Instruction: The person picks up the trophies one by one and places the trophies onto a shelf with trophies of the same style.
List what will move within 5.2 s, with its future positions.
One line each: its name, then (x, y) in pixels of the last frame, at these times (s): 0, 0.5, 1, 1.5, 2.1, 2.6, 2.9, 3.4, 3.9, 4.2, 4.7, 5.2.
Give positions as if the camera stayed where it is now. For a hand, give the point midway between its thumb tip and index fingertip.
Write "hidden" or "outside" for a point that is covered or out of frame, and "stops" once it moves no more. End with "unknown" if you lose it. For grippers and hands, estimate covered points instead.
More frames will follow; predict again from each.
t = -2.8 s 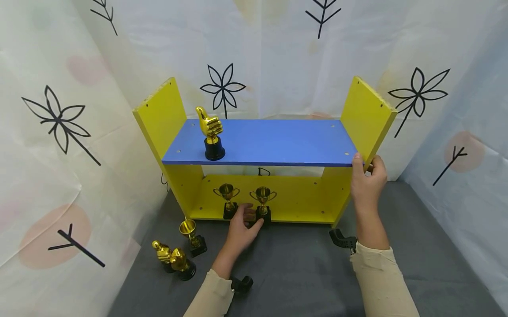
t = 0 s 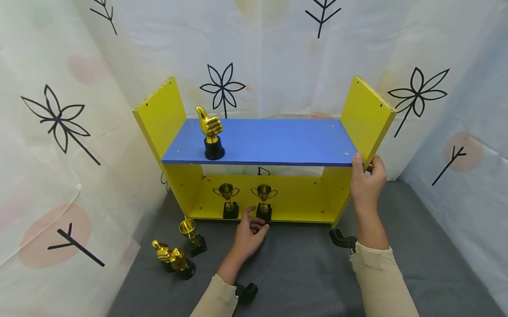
left hand: (260, 216) (257, 218) (254, 221) (252, 223) (253, 224) (253, 223) (252, 223) (249, 223) (244, 222) (241, 220) (237, 218) (231, 216)

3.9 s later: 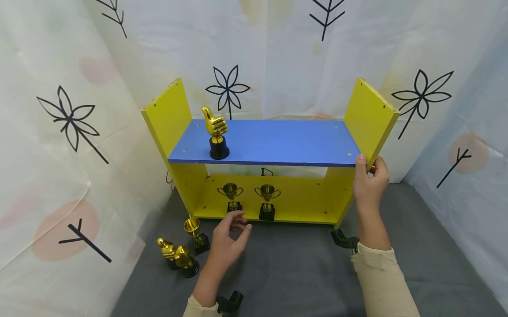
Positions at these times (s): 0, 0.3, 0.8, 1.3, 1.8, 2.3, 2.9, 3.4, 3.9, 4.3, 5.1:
left hand: (248, 221) (245, 219) (240, 217) (235, 215) (227, 213) (220, 212) (213, 211) (208, 212) (204, 213) (203, 213) (196, 215)

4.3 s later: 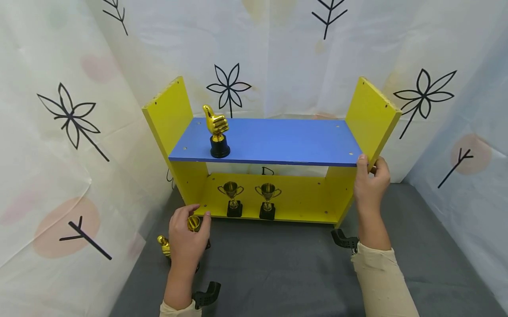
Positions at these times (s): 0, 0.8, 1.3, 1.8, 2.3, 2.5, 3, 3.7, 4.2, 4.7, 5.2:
gold cup trophy with black base: (195, 227) (195, 227) (195, 227) (195, 228) (195, 229) (195, 229) (196, 230) (197, 230) (200, 229) (202, 228) (208, 225)
left hand: (203, 212) (197, 214) (196, 216) (194, 217) (194, 219) (193, 219) (193, 220) (195, 222) (198, 221) (200, 220) (207, 216)

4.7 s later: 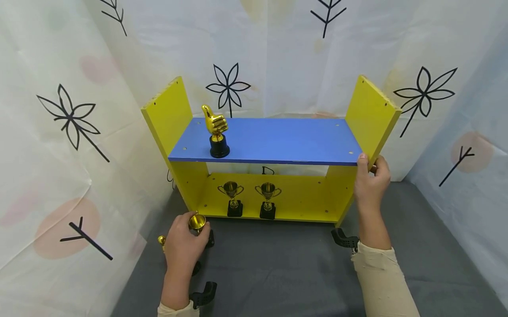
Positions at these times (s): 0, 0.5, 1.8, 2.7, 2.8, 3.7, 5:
gold cup trophy with black base: (201, 228) (207, 224) (220, 224) (228, 226) (229, 226) (234, 228) (251, 231)
left hand: (200, 220) (208, 216) (222, 217) (230, 219) (230, 219) (236, 221) (253, 225)

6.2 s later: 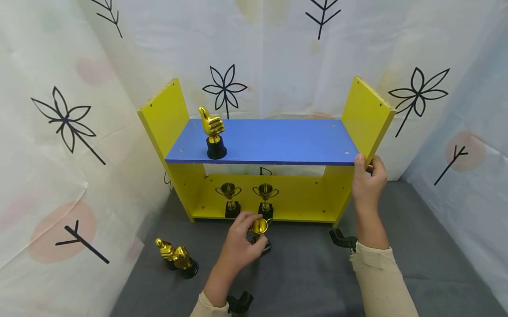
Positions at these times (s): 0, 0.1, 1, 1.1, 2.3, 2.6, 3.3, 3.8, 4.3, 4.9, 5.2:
gold cup trophy with black base: (261, 232) (262, 233) (270, 231) (271, 231) (281, 228) (282, 226) (289, 222) (293, 219) (296, 215) stops
left hand: (263, 229) (264, 229) (273, 228) (275, 228) (285, 224) (287, 222) (293, 219) (299, 215) (302, 211) (303, 208) (303, 206)

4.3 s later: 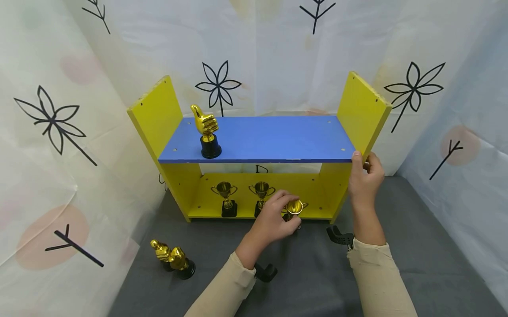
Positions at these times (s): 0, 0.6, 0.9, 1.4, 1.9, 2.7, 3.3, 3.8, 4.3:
gold cup trophy with black base: (293, 213) (294, 210) (294, 209) (296, 205) (299, 203) (300, 198) stops
left hand: (299, 209) (300, 206) (300, 204) (301, 201) (305, 198) (307, 191) (310, 190) (308, 190) (300, 190)

